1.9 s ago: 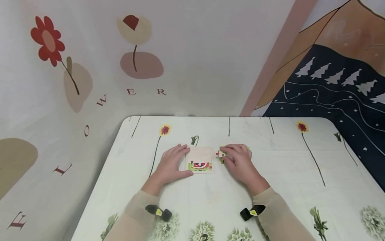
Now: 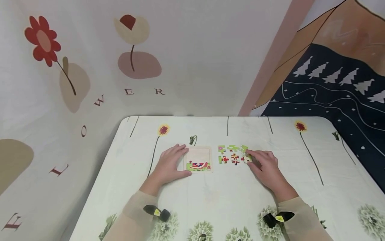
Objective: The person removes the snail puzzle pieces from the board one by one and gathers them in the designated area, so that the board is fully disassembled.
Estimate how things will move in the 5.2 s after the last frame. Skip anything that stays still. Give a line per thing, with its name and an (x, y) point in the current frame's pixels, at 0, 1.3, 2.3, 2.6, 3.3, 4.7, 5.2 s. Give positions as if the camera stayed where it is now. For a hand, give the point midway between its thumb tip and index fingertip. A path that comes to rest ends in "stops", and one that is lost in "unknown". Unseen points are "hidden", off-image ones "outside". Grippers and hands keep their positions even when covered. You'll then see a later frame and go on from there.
right hand: (242, 159) (233, 157) (192, 167) (186, 168) stops

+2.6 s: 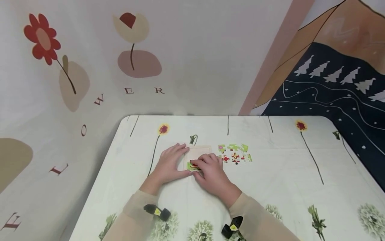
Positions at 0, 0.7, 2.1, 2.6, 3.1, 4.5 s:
green corner puzzle piece with purple patch: (190, 166) (189, 166) (191, 166) (191, 167) (196, 168) (224, 171)
right hand: (186, 167) (184, 164) (183, 166) (183, 167) (188, 168) (220, 167)

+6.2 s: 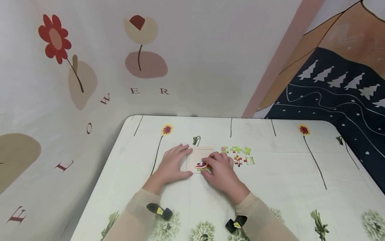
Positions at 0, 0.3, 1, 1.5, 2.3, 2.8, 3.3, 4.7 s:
puzzle piece with striped snail shell: (202, 166) (202, 166) (201, 166) (201, 166) (201, 166) (201, 166) (201, 166) (226, 162)
right hand: (196, 166) (197, 167) (196, 169) (197, 169) (197, 169) (196, 168) (195, 168) (222, 162)

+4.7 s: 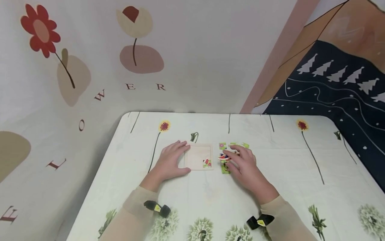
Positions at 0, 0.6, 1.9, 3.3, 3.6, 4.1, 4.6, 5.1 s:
puzzle piece with striped snail shell: (224, 159) (239, 167) stops
right hand: (220, 159) (235, 167) (234, 164) (199, 164) (200, 164) (200, 164) (200, 163) (207, 162)

